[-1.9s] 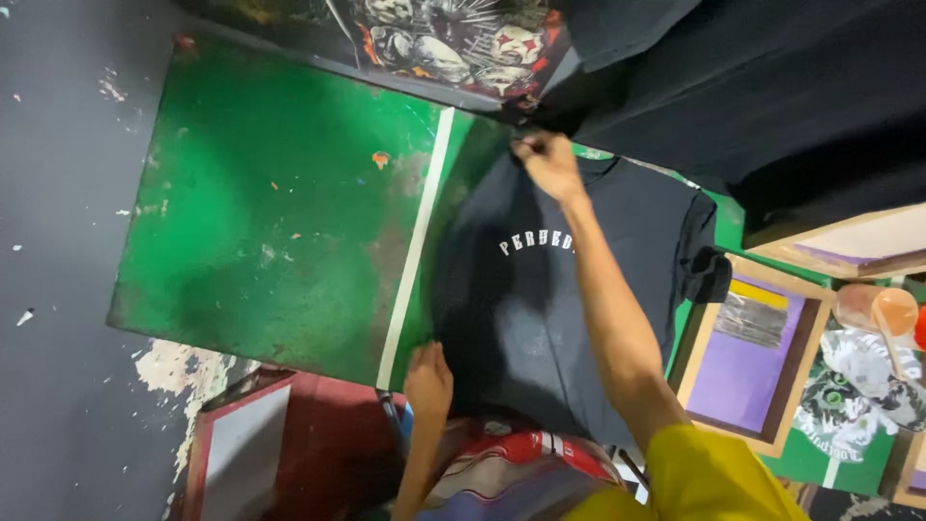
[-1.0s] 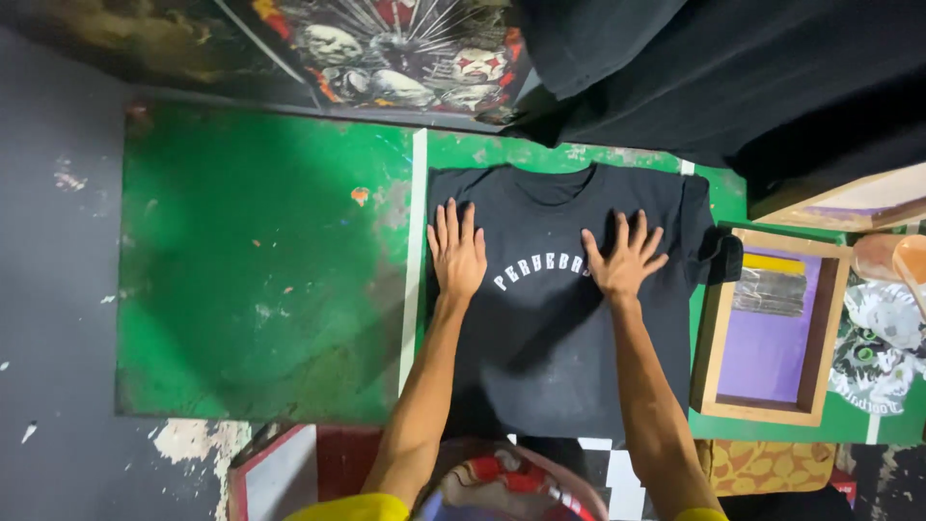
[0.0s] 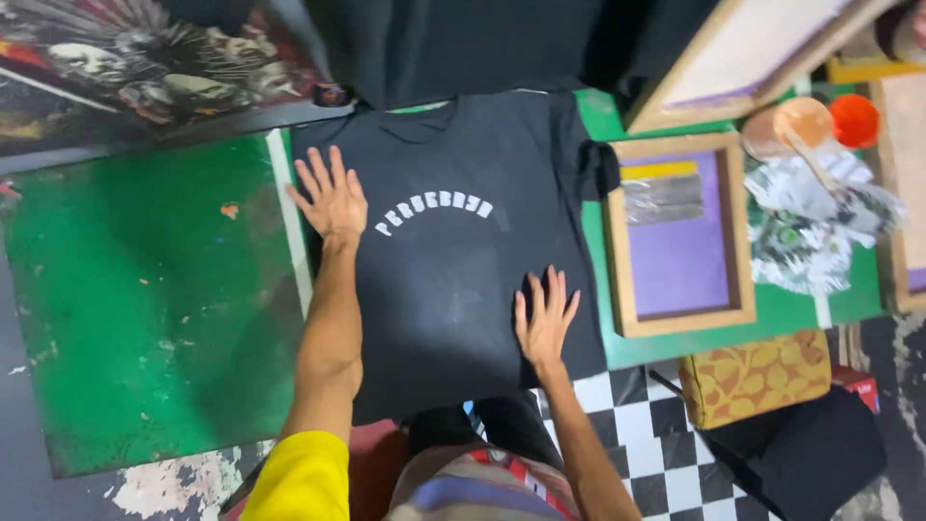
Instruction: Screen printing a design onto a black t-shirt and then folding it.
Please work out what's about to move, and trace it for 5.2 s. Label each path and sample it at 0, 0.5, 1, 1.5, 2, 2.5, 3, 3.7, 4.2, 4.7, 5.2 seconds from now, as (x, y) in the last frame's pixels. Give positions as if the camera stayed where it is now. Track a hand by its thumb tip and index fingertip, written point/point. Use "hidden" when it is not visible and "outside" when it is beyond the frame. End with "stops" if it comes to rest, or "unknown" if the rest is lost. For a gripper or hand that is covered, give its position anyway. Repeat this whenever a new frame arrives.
black t-shirt with white lettering: (451, 253) (441, 279) (437, 296) (426, 318) (451, 278) (458, 273) (448, 249) (439, 238) (372, 291) stops
left hand: (353, 175)/(336, 150) (451, 155)/(449, 134) (444, 144)/(432, 133) (428, 115)/(426, 103) (443, 150)/(431, 128) (405, 217)/(391, 190) (369, 374)/(353, 377) (369, 375)/(353, 372) (395, 219)/(378, 197) (413, 295)/(395, 267) (490, 346)/(488, 333)
right hand: (517, 295)/(529, 274) (544, 366)/(552, 369) (566, 374)/(569, 373) (570, 404)/(569, 395) (578, 348)/(587, 350) (494, 279)/(509, 237) (554, 347)/(564, 352) (557, 333)/(574, 325) (448, 219)/(460, 182) (471, 288)/(481, 250) (538, 351)/(555, 331)

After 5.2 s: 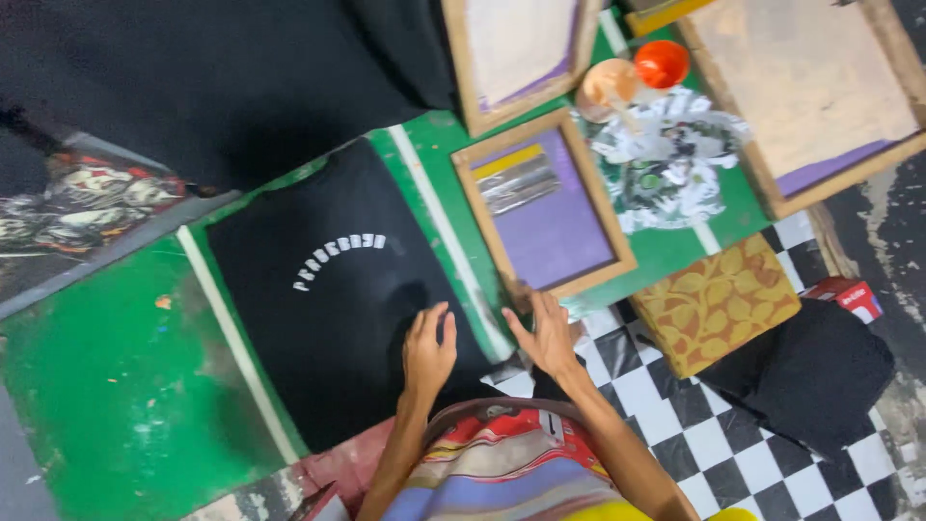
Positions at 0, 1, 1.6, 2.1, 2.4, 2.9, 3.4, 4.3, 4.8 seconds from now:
small wooden screen frame with purple mesh: (541, 211) (541, 211) (542, 244) (522, 227) (417, 212) (393, 211) stops
squeegee with yellow blade: (517, 178) (517, 178) (517, 178) (499, 193) (391, 184) (371, 186) (370, 184) (379, 196) (388, 220)
left hand: (453, 317)/(448, 305) (556, 284)/(555, 281) (501, 269)/(479, 267) (474, 257)/(461, 252) (379, 254)/(361, 249) (361, 250)/(342, 247) (379, 240)/(352, 197) (388, 218)/(382, 177) (403, 253)/(393, 202)
right hand: (506, 316)/(520, 293) (642, 274)/(650, 266) (595, 258)/(608, 229) (576, 244)/(589, 228) (474, 220)/(487, 204) (448, 214)/(459, 201) (447, 213)/(457, 189) stops

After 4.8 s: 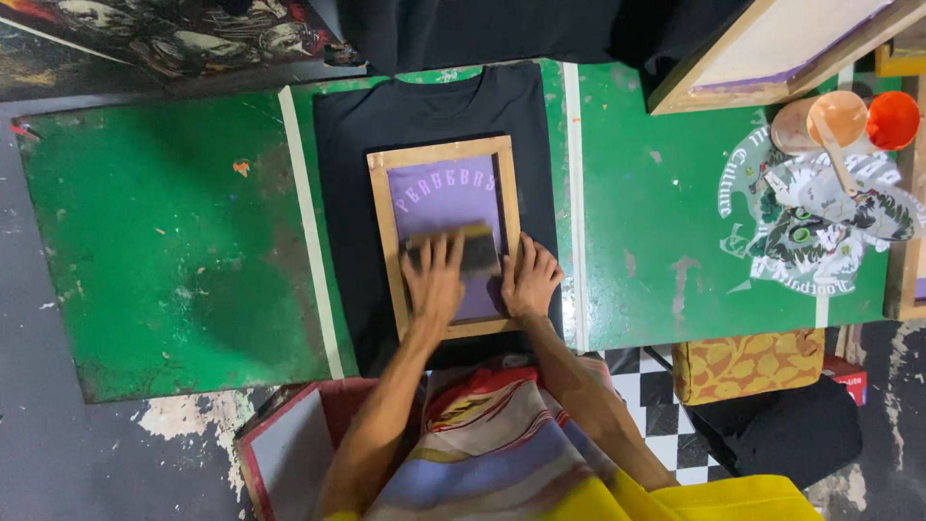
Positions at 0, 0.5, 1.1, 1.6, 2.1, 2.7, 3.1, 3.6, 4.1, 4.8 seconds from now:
squeegee with yellow blade: (450, 252) (444, 207) (451, 231) (447, 223) (454, 265) (455, 269) (450, 248) (454, 258) (446, 210) (449, 193)
left hand: (453, 281)/(460, 233) (445, 232)/(452, 188) (450, 255)/(460, 214) (446, 245)/(454, 205) (460, 288)/(461, 251) (453, 288)/(461, 247) (454, 274)/(457, 231) (456, 279)/(461, 238) (450, 243)/(452, 197) (450, 276)/(445, 231)

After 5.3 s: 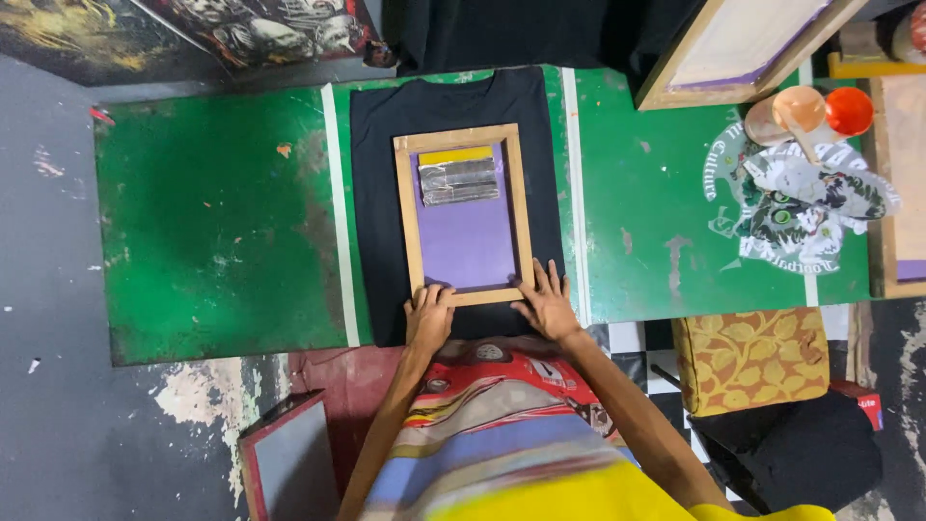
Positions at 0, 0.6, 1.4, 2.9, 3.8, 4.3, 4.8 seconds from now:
small wooden screen frame with purple mesh: (464, 217) (472, 231) (475, 228) (464, 233) (463, 238) stops
squeegee with yellow blade: (457, 175) (457, 175) (457, 175) (457, 188) (467, 290) (460, 223) (464, 241)
left hand: (458, 309)/(452, 290) (454, 323)/(454, 302) (456, 317)/(452, 301) (455, 230)/(471, 187) (494, 317)/(482, 262) (471, 238)/(478, 202) (470, 250)/(478, 219)
right hand: (510, 305)/(514, 283) (523, 319)/(526, 301) (528, 312)/(530, 293) (513, 240)/(527, 213) (518, 245)/(526, 220) stops

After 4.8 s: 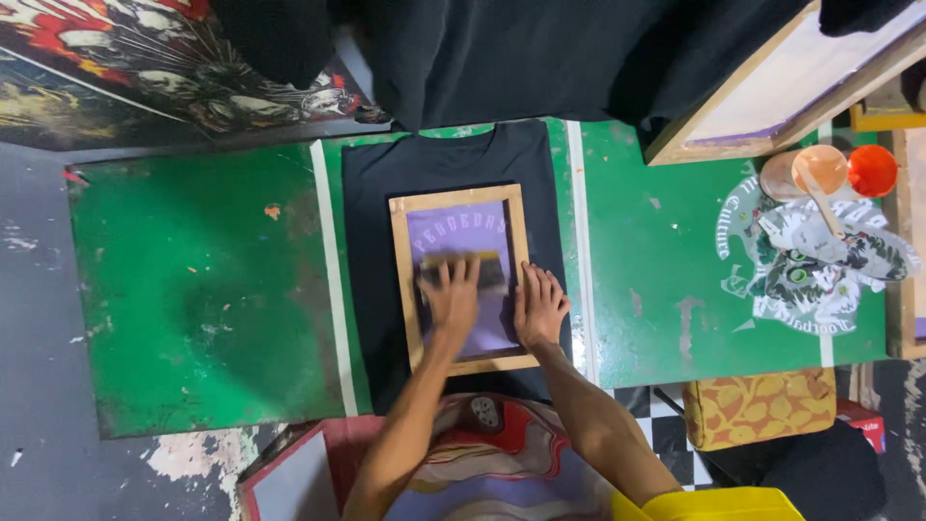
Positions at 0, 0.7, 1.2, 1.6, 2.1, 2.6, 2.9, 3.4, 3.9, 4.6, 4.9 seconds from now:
squeegee with yellow blade: (460, 275) (462, 236) (466, 301) (467, 299) (466, 263) (466, 291) (464, 225) (471, 333) (463, 226) stops
left hand: (468, 289)/(475, 258) (463, 256)/(476, 225) (472, 319)/(480, 284) (478, 303)/(477, 292) (463, 267)/(481, 242) (475, 313)/(483, 272) (468, 243)/(477, 211) (477, 347)/(486, 314) (462, 245)/(476, 212) (458, 330)/(454, 295) (452, 371)/(449, 350)
right hand: (518, 289)/(525, 263) (521, 284)/(528, 259) (520, 283)/(528, 258) (522, 281)/(530, 256) (520, 282)/(528, 258) (519, 281)/(526, 257) (520, 282)/(527, 257) (520, 281)/(525, 256) (519, 283)/(526, 260) (512, 290)/(520, 264) (503, 376)/(512, 339)

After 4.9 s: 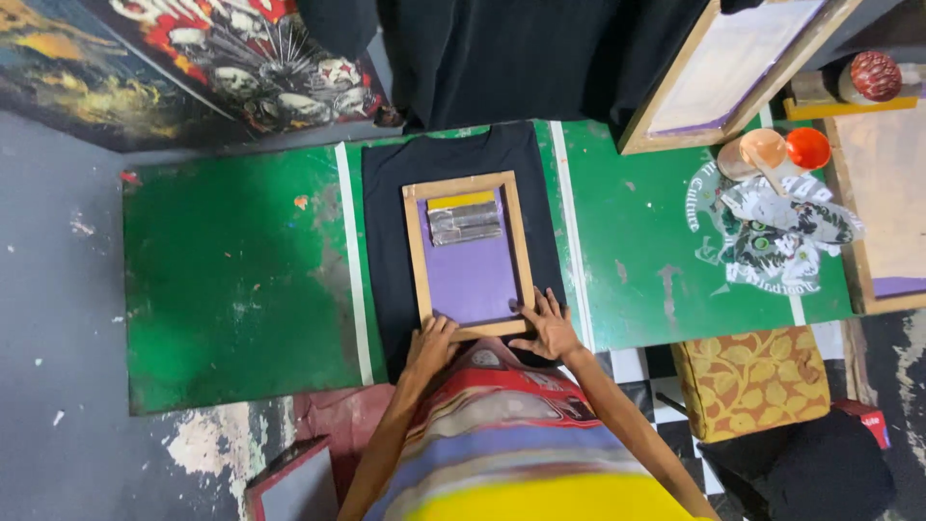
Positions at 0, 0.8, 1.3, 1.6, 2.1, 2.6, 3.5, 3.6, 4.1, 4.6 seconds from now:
small wooden screen frame with purple mesh: (469, 258) (472, 257) (472, 255) (466, 253) (465, 253) (459, 240) stops
squeegee with yellow blade: (463, 219) (463, 219) (463, 219) (463, 219) (463, 219) (453, 197) (457, 250) (451, 216) (452, 235) (453, 267)
left hand: (461, 345)/(458, 326) (459, 342)/(453, 332) (459, 338)/(451, 330) (458, 339)/(450, 327) (455, 289)/(452, 263) (452, 223)/(461, 183) (464, 274)/(462, 233) (451, 235)/(455, 198) (449, 240)/(458, 216) (462, 297)/(457, 253)
right hand: (510, 341)/(517, 309) (525, 334)/(526, 317) (525, 331)/(527, 316) (521, 331)/(522, 317) (512, 287)/(526, 262) (512, 245)/(517, 224) (515, 245)/(516, 224) (515, 249)/(516, 227) stops

